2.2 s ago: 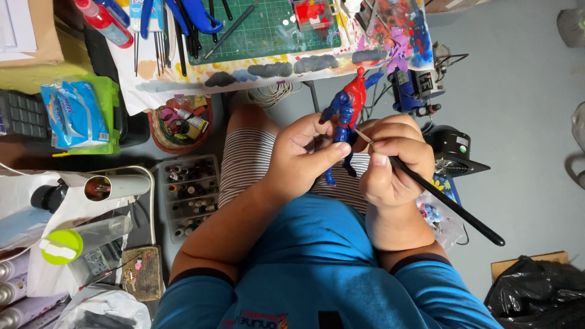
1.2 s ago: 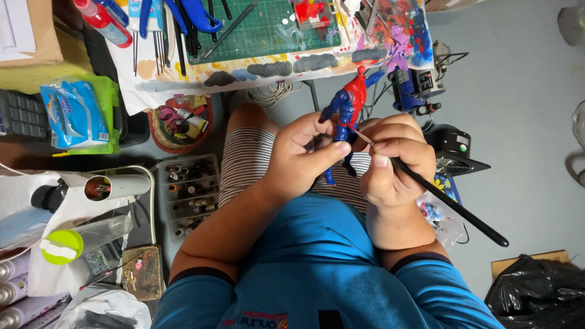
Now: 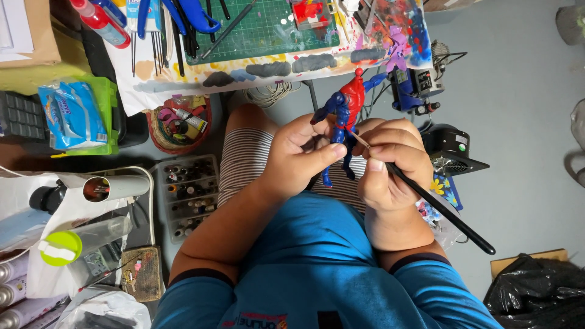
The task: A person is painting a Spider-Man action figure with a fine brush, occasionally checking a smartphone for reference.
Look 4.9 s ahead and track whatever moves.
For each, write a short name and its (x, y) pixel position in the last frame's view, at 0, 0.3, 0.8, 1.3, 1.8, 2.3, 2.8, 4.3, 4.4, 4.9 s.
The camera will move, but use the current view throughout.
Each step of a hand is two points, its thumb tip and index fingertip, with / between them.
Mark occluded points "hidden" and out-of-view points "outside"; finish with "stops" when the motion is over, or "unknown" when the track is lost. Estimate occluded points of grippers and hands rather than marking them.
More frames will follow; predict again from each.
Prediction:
red and blue Spider-Man action figure: (346, 121) (346, 121) (345, 121) (346, 121) (346, 121) (346, 121) (346, 122) (323, 103) (319, 96) (291, 43)
fine black-handled paintbrush: (420, 191) (420, 191) (421, 192) (422, 193) (423, 192) (422, 193) (422, 192) (462, 178) (460, 174) (420, 146)
left hand: (346, 148)/(340, 143) (348, 146)/(341, 143) (346, 147)/(340, 142) (346, 148)/(340, 144) (346, 148)/(340, 144) (346, 149)/(341, 144) (344, 149)/(340, 143) (322, 129)/(315, 122) (314, 122)/(309, 116) (293, 70)/(293, 60)
right hand: (370, 155)/(372, 152) (368, 155)/(369, 154) (367, 156)/(368, 154) (369, 156)/(370, 154) (369, 155)/(371, 154) (369, 155)/(371, 154) (369, 155)/(370, 154) (423, 153)/(422, 150) (423, 150)/(424, 149) (400, 136)/(398, 135)

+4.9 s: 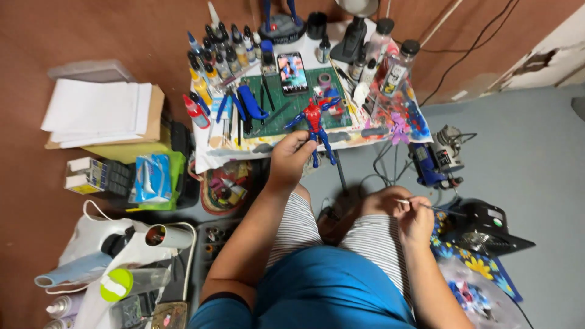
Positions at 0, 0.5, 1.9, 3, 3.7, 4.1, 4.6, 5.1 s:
red and blue Spider-Man action figure: (314, 125) (286, 93) (287, 95) (290, 91) (289, 92) (288, 91) (287, 91) (280, 91)
fine black-handled paintbrush: (433, 208) (409, 197) (409, 197) (404, 194) stops
left hand: (315, 142)/(316, 136) (286, 104)/(287, 99) (285, 107)/(285, 101) (289, 106)/(289, 100) (287, 104)/(288, 99) (286, 104)/(287, 100) (284, 105)/(287, 101) (277, 104)/(283, 99)
right hand: (414, 199)/(412, 199) (393, 192)/(392, 190) (393, 194)/(391, 192) (389, 192)/(387, 190) stops

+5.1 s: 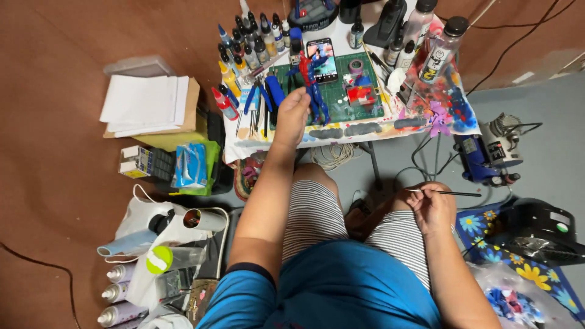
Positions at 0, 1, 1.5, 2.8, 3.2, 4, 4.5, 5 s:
red and blue Spider-Man action figure: (309, 82) (305, 92) (321, 97) (321, 100) (321, 98) (321, 97) (291, 96) (289, 100)
fine black-handled paintbrush: (442, 192) (443, 193) (443, 193) (443, 194) (443, 194) (442, 193) (423, 181) (336, 69)
left hand: (306, 96)/(312, 90) (303, 97)/(316, 97) (317, 108)/(329, 106) (319, 111)/(336, 111) (318, 109)/(334, 109) (314, 112)/(325, 107) (287, 106)/(296, 102) (286, 105)/(295, 101)
right hand: (425, 189)/(423, 185) (425, 189)/(423, 187) (426, 190)/(423, 187) (426, 190)/(424, 187) (426, 190)/(424, 187) (425, 190)/(422, 187) (405, 166)/(398, 162) (328, 63)/(327, 62)

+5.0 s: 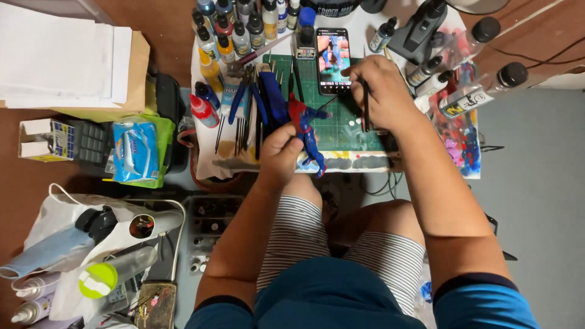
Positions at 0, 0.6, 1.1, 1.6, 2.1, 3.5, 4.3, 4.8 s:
red and blue Spider-Man action figure: (304, 131) (313, 140) (309, 138) (303, 135) (305, 137) stops
fine black-handled paintbrush: (366, 93) (373, 81) (361, 91) (358, 87) (364, 83) (367, 104) (357, 84) (369, 92)
left hand: (302, 139)/(311, 131) (308, 148)/(316, 150) (303, 149)/(315, 147) (297, 147)/(311, 141) (302, 146)/(312, 145) (303, 146)/(315, 142) stops
right hand: (357, 83)/(354, 81) (371, 75)/(365, 68) (362, 82)/(347, 72) (358, 82)/(344, 70) (367, 77)/(357, 67) (366, 98)/(353, 95) (363, 77)/(352, 69) (370, 82)/(360, 80)

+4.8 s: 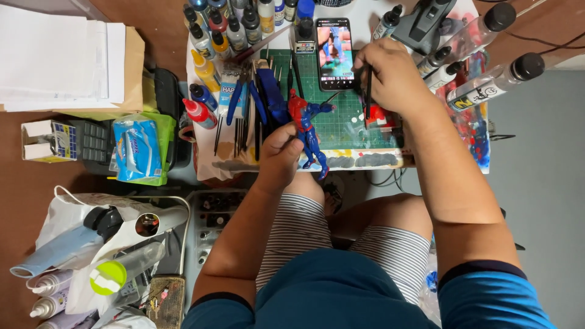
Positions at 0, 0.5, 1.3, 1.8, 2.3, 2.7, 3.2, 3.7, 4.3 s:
fine black-handled paintbrush: (369, 82) (369, 97) (379, 87) (367, 86) (361, 75) (361, 73) (360, 65) (360, 69) (372, 73)
right hand: (371, 72)/(360, 69) (370, 91)/(355, 87) (378, 79)/(365, 73) (375, 79)/(354, 72) (375, 70)/(348, 59) (354, 65)/(349, 57) (357, 54)/(347, 48) (358, 59)/(346, 54) (367, 58)/(362, 54)

